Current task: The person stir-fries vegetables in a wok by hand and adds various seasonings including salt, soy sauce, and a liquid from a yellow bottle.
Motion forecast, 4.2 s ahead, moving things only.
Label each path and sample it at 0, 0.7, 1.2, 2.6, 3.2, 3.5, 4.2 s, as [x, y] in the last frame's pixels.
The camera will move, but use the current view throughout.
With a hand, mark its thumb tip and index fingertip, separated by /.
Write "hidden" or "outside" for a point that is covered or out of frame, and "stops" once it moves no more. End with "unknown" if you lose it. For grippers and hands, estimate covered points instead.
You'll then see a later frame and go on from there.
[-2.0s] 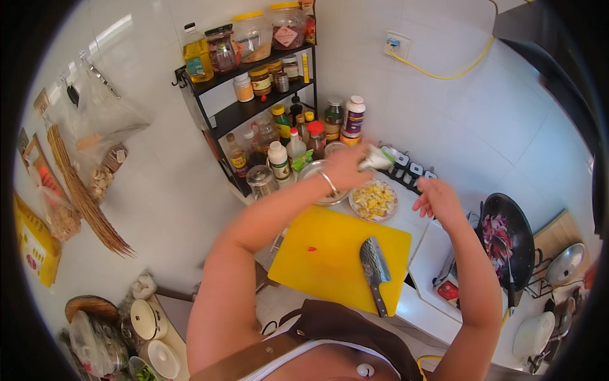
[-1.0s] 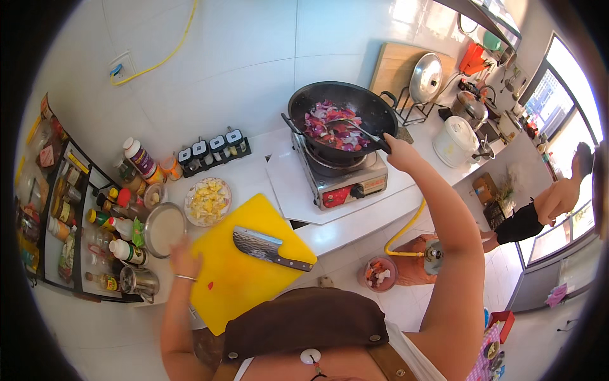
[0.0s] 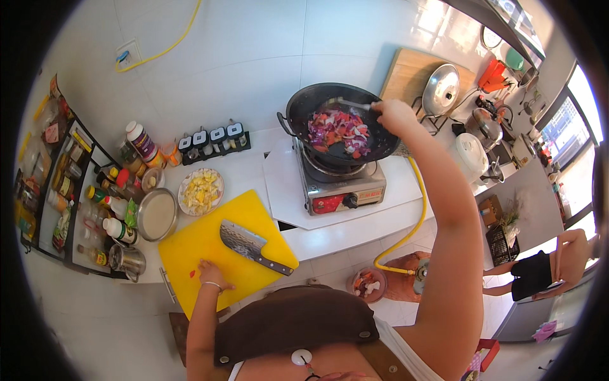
metal spatula with dark handle: [356, 105] [367, 112] [356, 111] [386, 119] [389, 108] [358, 115] [357, 109]
chopped red onion and tomato: [339, 131] [329, 128] [328, 132] [334, 143] [334, 126] [330, 137] [336, 124]
right hand: [383, 119]/[376, 111] [399, 118]/[393, 110] [386, 113]/[383, 110] [439, 125]/[426, 110] [408, 108]/[412, 109] [398, 120]/[391, 108] [387, 118]/[377, 111]

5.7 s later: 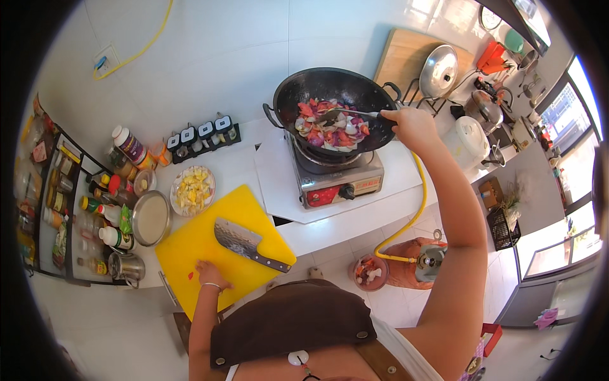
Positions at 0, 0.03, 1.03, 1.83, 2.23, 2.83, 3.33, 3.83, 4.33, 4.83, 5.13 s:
metal spatula with dark handle: [360, 113] [361, 112] [359, 116] [355, 103] [340, 88] [375, 98] [384, 107] [373, 100] [379, 118] [349, 92] [369, 117]
right hand: [402, 127]/[390, 115] [404, 125]/[391, 113] [404, 123]/[390, 113] [402, 106]/[390, 93] [379, 75]/[363, 71] [418, 100]/[405, 86] [440, 113]/[423, 94] [425, 114]/[411, 95] [445, 133]/[425, 108] [391, 114]/[380, 93] [412, 135]/[399, 114]

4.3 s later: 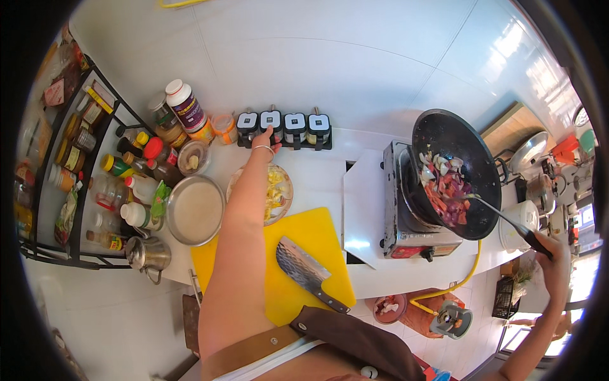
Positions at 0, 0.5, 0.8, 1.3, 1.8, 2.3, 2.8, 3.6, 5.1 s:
metal spatula with dark handle: [501, 214] [480, 165] [489, 204] [493, 193] [472, 211] stops
flip-lid jar of yellow seasoning: [247, 124] [247, 124] [247, 124] [247, 124] [245, 120] [254, 130] [395, 262] [349, 268] [360, 169]
small dark seasoning spoon: hidden hidden hidden hidden hidden hidden [380, 240] [356, 253] [357, 152]
chopped red onion and tomato: [444, 188] [442, 176] [446, 187] [442, 173] stops
left hand: [270, 124]/[274, 134] [267, 125]/[271, 134] [265, 126]/[269, 133] [247, 128]/[239, 137] [242, 120]/[246, 133] [242, 137]/[248, 152] [340, 258]/[340, 262] [318, 278]/[318, 277] [315, 145]/[317, 154]
right hand: [539, 259]/[539, 232] [511, 215]/[511, 190] [517, 245]/[518, 222] [524, 240]/[524, 216] [487, 270]/[494, 243] [472, 261]/[473, 252] [395, 241]/[400, 242] [370, 261]/[380, 266] [349, 191]/[347, 191]

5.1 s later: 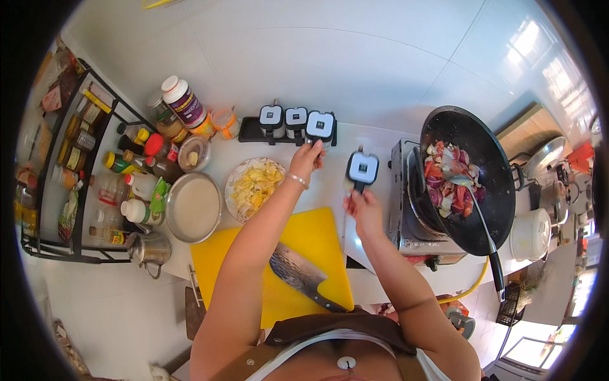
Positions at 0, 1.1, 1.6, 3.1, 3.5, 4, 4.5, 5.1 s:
flip-lid jar of yellow seasoning: [363, 170] [325, 230] [331, 239] [479, 237] [468, 237] [431, 223] [257, 148] [246, 116]
small dark seasoning spoon: [362, 150] [324, 210] [333, 218] [501, 164] [528, 133] [422, 174] hidden hidden
left hand: [317, 142]/[319, 152] [319, 238]/[312, 249] [314, 248]/[318, 250] [456, 187]/[431, 204] [437, 196]/[414, 213] [385, 183]/[375, 206] [243, 137]/[249, 156] [233, 116]/[246, 123]
right hand: [352, 192]/[349, 191] [333, 262]/[332, 255] [371, 248]/[371, 245] [524, 164]/[515, 178] [536, 129]/[535, 140] [446, 151]/[441, 169] [488, 194]/[483, 196] [499, 288]/[510, 263]

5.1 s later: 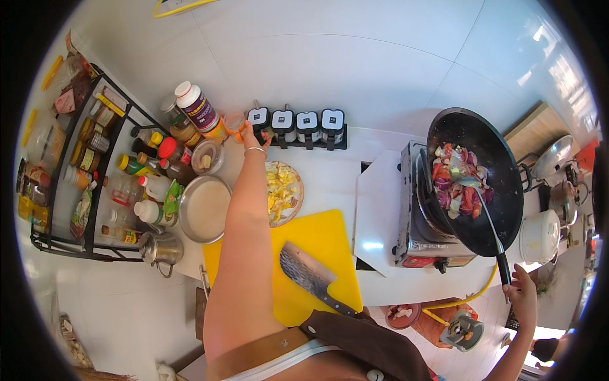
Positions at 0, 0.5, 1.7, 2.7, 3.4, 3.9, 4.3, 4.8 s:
metal spatula with dark handle: [491, 223] [491, 225] [499, 237] stops
flip-lid jar of salt: [306, 124] [306, 124] [386, 262] [429, 259] [448, 231] [454, 224] [438, 244] [419, 250]
small white seasoning spoon: hidden hidden hidden hidden [471, 214] [491, 179] [510, 129] [525, 125]
left hand: [245, 120]/[258, 127] [292, 126]/[282, 133] [354, 264]/[339, 273] [415, 253]/[390, 266] [436, 216]/[414, 233] [438, 208]/[419, 226] [412, 229]/[394, 245] [386, 234]/[372, 251]
right hand: [507, 290]/[518, 264] [499, 280]/[511, 247] [403, 269]/[414, 265] [444, 253]/[441, 246] [484, 214]/[480, 216] [505, 183]/[504, 185] [521, 131]/[518, 135] [534, 129]/[531, 132]

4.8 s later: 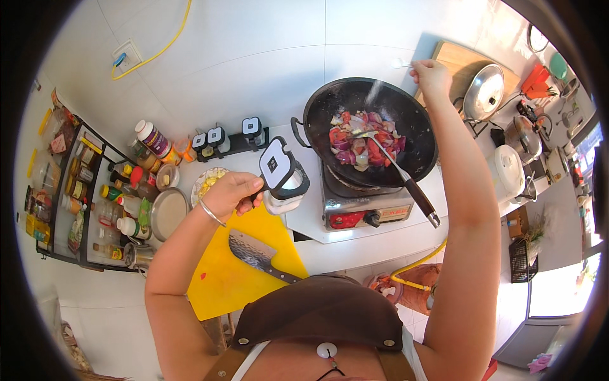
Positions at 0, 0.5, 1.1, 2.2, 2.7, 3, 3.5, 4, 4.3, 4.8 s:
metal spatula with dark handle: [395, 165] [395, 165] [395, 165] [400, 163] [389, 135] [445, 165] [426, 102] [431, 132] [423, 137] [392, 112]
flip-lid jar of salt: [285, 183] [282, 187] [269, 178] [231, 133] stops
small white seasoning spoon: [402, 65] [405, 74] [371, 83] hidden hidden hidden hidden hidden hidden hidden
chopped red onion and tomato: [365, 138] [365, 138] [365, 138] [365, 138] [362, 140] [363, 146] [364, 133] [367, 154] [369, 149] [356, 133]
left hand: [260, 179]/[259, 197] [259, 183]/[258, 199] [250, 178]/[253, 195] [223, 134]/[235, 142] [234, 139]/[236, 147] [231, 170]/[230, 170] [229, 229]/[231, 229] [223, 257]/[224, 257] [233, 252]/[235, 252] [232, 264]/[234, 264]
right hand: [413, 64]/[413, 68] [414, 71]/[414, 76] [387, 83]/[386, 86] [430, 224]/[433, 182] [423, 174]/[416, 147] [493, 202]/[481, 172] [458, 111]/[458, 108] [486, 140]/[467, 123] [471, 143]/[460, 133] [436, 114]/[430, 110]

